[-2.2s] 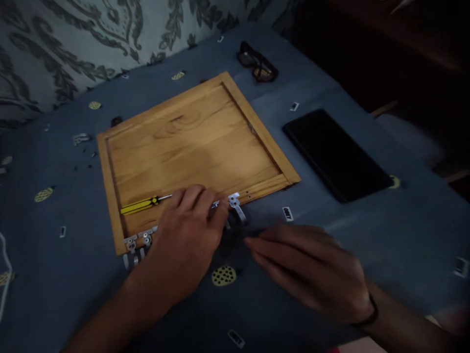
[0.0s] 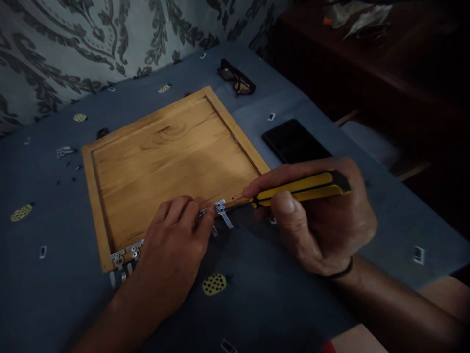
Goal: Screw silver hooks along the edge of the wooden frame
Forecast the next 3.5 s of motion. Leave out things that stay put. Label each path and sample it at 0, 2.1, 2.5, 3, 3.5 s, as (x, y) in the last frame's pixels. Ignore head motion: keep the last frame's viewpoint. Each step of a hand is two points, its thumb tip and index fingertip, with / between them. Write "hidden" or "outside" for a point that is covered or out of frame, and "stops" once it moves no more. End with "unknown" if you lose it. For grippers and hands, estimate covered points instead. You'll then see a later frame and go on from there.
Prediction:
yellow and black screwdriver: (288, 193) (289, 194) (244, 223) stops
right hand: (263, 193)/(266, 183) (233, 212)/(255, 219) (223, 223)/(236, 229) (226, 224)/(238, 233) (226, 224)/(237, 234)

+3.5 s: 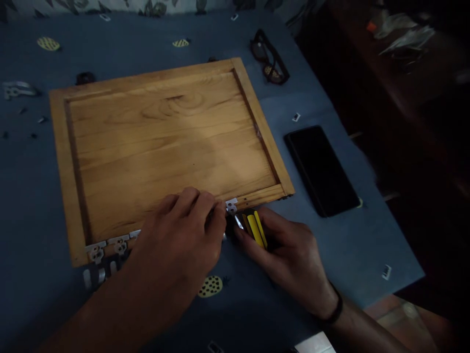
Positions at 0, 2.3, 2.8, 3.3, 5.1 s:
yellow and black screwdriver: (256, 228) hidden hidden hidden (366, 246)
left hand: (200, 229)/(220, 205) (201, 223)/(222, 202) (203, 226)/(225, 203) (193, 228)/(222, 204) (53, 147)/(40, 132)

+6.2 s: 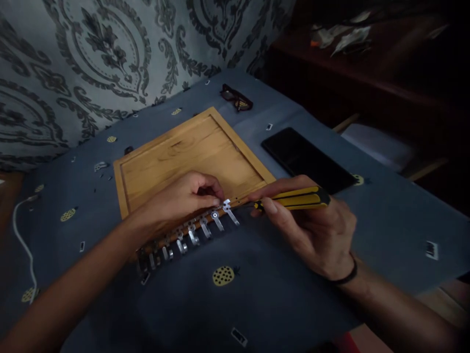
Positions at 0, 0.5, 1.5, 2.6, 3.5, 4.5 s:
yellow and black screwdriver: (283, 200) (285, 200) (283, 199) (277, 206) (275, 209) (275, 213)
left hand: (218, 202)/(221, 204) (222, 205)/(226, 205) (229, 200)/(225, 202) (238, 224)/(218, 210) (239, 232)/(219, 212) (237, 224)/(220, 212)
right hand: (259, 198)/(257, 203) (258, 199)/(257, 204) (258, 199)/(256, 203) (251, 206)/(255, 207) (254, 207)/(255, 209) (252, 211)/(252, 214)

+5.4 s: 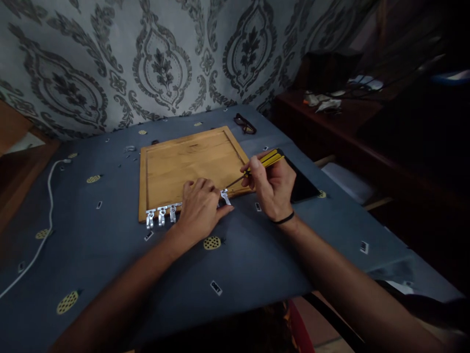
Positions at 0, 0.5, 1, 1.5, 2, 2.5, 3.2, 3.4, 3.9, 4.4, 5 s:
yellow and black screwdriver: (258, 166) (252, 169) (247, 170) (245, 169) (242, 166) (242, 165) (251, 164) (248, 166) stops
right hand: (252, 159)/(249, 166) (243, 162)/(242, 169) (234, 169)/(236, 175) (228, 172)/(234, 170) (237, 166)/(232, 161) (236, 168)/(235, 162) (243, 161)/(252, 160) (240, 164)/(249, 165) (235, 167)/(244, 162) stops

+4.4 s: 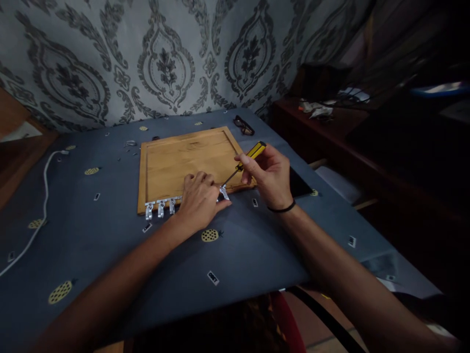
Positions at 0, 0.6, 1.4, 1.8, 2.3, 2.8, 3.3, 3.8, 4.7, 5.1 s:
yellow and black screwdriver: (247, 160) (247, 159) (256, 155) (249, 157) (244, 157) (250, 157) (247, 158) (252, 157) (245, 159) (244, 160)
right hand: (238, 157)/(245, 158) (239, 156)/(245, 159) (256, 145)/(256, 152) (246, 150)/(250, 158) (242, 155)/(236, 151) (244, 152)/(249, 157) (241, 154)/(246, 159) (247, 152)/(250, 156) (237, 161)/(239, 156) (233, 164)/(243, 164)

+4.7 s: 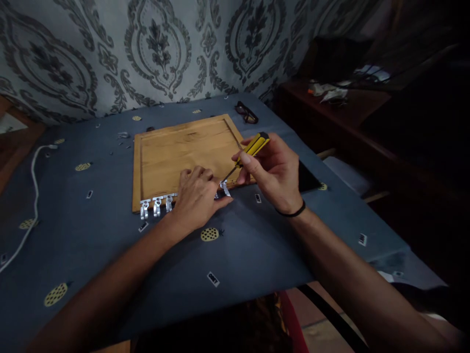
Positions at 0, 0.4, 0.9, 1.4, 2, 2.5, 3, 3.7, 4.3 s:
yellow and black screwdriver: (248, 153) (248, 154) (243, 157) (252, 150) (246, 152) (247, 155) (246, 156) (247, 153) (237, 175)
right hand: (239, 155)/(242, 149) (235, 159)/(246, 158) (232, 162)/(232, 158) (242, 151)/(245, 153) (236, 157)/(236, 150) (229, 163)/(239, 158) (228, 165)/(241, 161) (236, 156)/(237, 153) (221, 168)/(238, 176)

